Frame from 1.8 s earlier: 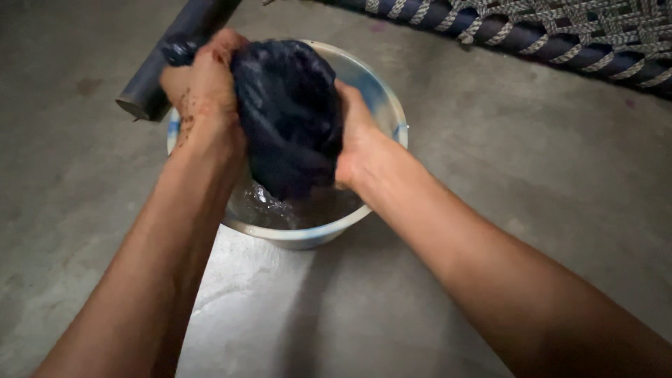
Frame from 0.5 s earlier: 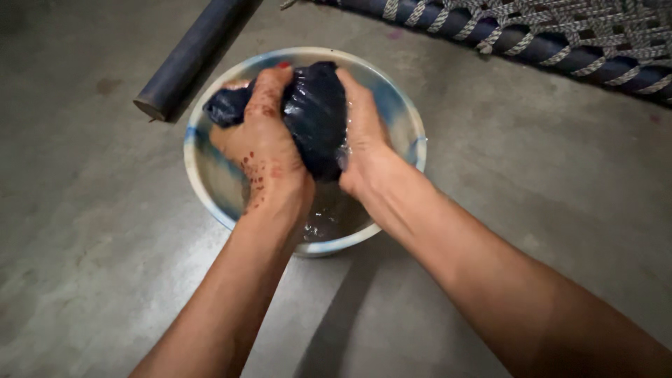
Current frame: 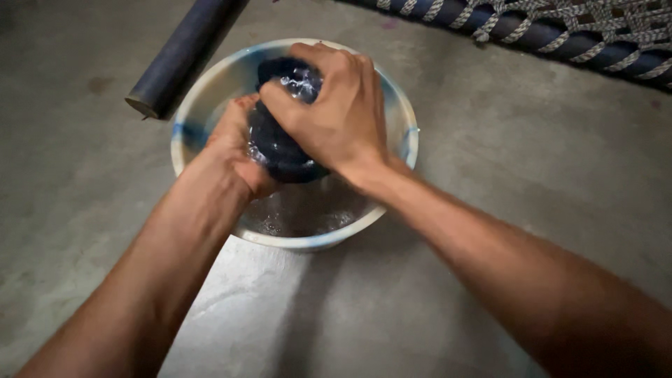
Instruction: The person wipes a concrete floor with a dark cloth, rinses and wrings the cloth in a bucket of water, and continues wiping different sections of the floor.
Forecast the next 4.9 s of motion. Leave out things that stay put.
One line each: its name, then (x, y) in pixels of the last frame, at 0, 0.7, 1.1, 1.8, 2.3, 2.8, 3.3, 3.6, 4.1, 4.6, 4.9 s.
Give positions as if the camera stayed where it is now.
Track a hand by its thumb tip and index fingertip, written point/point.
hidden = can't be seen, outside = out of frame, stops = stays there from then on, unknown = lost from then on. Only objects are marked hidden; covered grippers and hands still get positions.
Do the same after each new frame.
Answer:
dark navy cloth: (284, 126) (360, 119) (609, 147) outside outside (630, 214) (656, 190) (644, 212) (649, 246) outside (563, 125)
left hand: (274, 91)/(300, 92) (313, 22)/(326, 56) (664, 61)/(599, 58) outside outside (632, 214)/(636, 168) (645, 194)/(653, 157) (631, 233)/(647, 196) (565, 200)/(594, 170) (549, 132)/(558, 92) (539, 133)/(551, 107)
right hand: (271, 81)/(281, 61) (401, 61)/(388, 63) outside/(668, 149) outside outside (591, 229)/(660, 219) (621, 213)/outside (608, 252)/(671, 219) (597, 252)/(633, 220) (668, 135)/outside (520, 137)/(533, 113)

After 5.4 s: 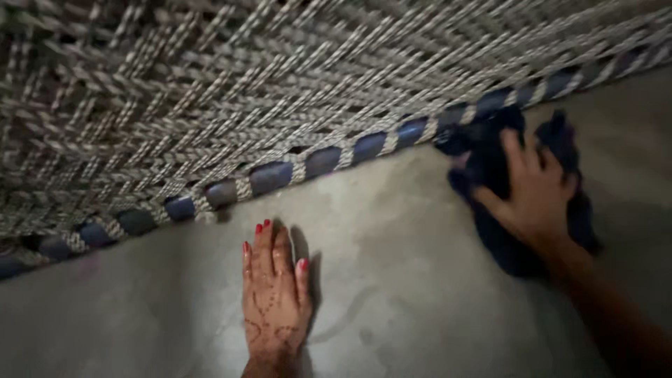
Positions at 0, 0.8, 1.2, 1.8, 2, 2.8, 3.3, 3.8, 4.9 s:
dark navy cloth: (520, 189) (416, 326) (623, 248) outside outside (441, 369) (559, 271) (344, 211) (330, 232)
left hand: (303, 264)/(284, 229) (282, 289)/(270, 259) (321, 292)/(302, 257) (315, 302)/(307, 277) (329, 323)/(320, 292) (295, 327)/(288, 301) (261, 330)/(241, 303) (228, 331)/(213, 307) (244, 346)/(222, 317)
right hand: (473, 196)/(508, 139) outside/(391, 344) (580, 250)/(616, 217) outside outside outside/(418, 350) (506, 258)/(561, 220) (288, 230)/(304, 174) (292, 257)/(299, 202)

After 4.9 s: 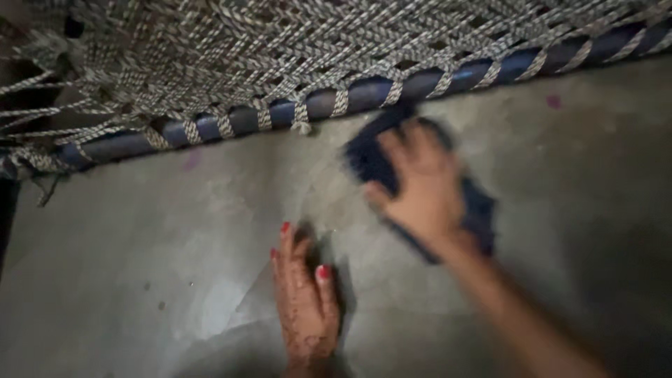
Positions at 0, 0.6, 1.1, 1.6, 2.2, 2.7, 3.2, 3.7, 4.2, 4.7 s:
dark navy cloth: (418, 178) (530, 304) outside (530, 320) outside (501, 314) (499, 219) outside (508, 216) (624, 359)
left hand: (322, 267)/(303, 238) (432, 256)/(419, 215) (448, 250)/(435, 209) (445, 258)/(436, 223) (468, 274)/(446, 227) (436, 259)/(413, 223) (431, 259)/(405, 222) (435, 272)/(411, 233) (431, 278)/(411, 241) (426, 288)/(410, 254)
right hand: (373, 197)/(391, 143) (501, 328)/(509, 281) outside (494, 332)/(518, 285) outside (462, 337)/(467, 287) (467, 227)/(484, 184) outside (466, 223)/(488, 182) outside/(611, 339)

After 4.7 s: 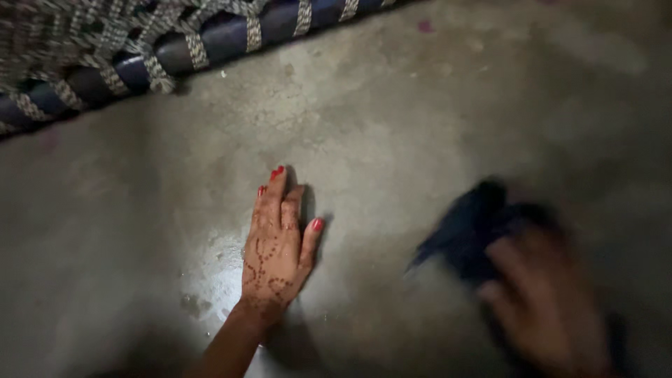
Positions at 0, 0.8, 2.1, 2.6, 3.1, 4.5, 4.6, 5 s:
dark navy cloth: (514, 257) (394, 270) (350, 243) (361, 274) (512, 212) (547, 230) (425, 202) (350, 330)
left hand: (319, 218)/(300, 183) (292, 227)/(270, 200) (274, 205)/(239, 188) (305, 216)/(276, 185) (351, 249)/(321, 206) (328, 301)/(294, 257) (317, 301)/(284, 258) (260, 273)/(231, 233)
right hand: (491, 281)/(505, 240) (363, 307)/(358, 254) (312, 278)/(307, 219) (313, 300)/(326, 236) (470, 209)/(506, 173) (498, 208)/(547, 183) (382, 199)/(409, 159) (300, 364)/(300, 309)

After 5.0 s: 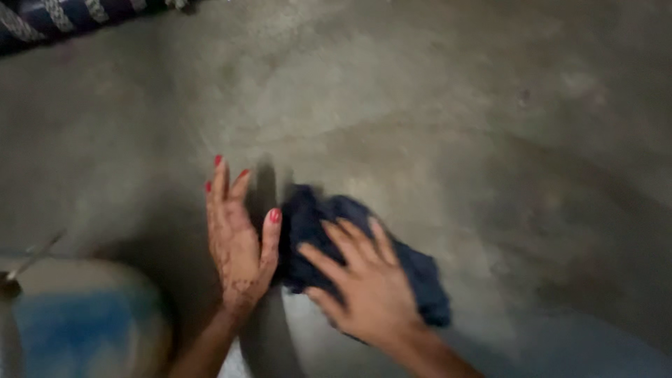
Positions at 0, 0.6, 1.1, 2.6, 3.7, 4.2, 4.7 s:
dark navy cloth: (357, 257) (625, 204) (359, 269) (534, 223) outside (8, 316) outside
left hand: (273, 210)/(244, 175) (307, 209)/(278, 172) (286, 209)/(262, 178) (65, 250)/(64, 201) outside (53, 235)/(64, 207) outside
right hand: (314, 288)/(310, 240) (596, 175)/(658, 156) (310, 291)/(313, 245) (530, 227)/(524, 192) outside/(2, 277) outside outside

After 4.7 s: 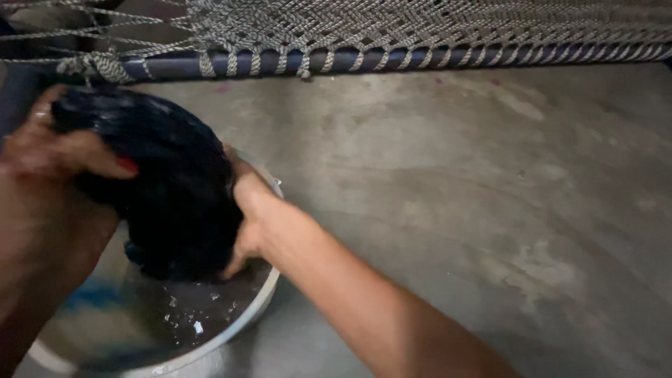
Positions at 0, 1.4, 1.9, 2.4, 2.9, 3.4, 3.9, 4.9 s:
dark navy cloth: (163, 184) (178, 204) (166, 229) (170, 263) (203, 232) (467, 158) (526, 185) (418, 247)
left hand: (126, 163)/(122, 115) (122, 170)/(121, 173) (119, 190)/(126, 185) (199, 218)/(211, 217) (197, 164)/(227, 170) (438, 89)/(408, 106) (423, 25)/(427, 68) (403, 292)/(395, 245)
right hand: (218, 145)/(184, 195) (217, 145)/(157, 180) (194, 170)/(187, 175) (124, 292)/(115, 263) (186, 243)/(176, 214) (531, 113)/(526, 169) (640, 133)/(606, 162) (474, 248)/(476, 241)

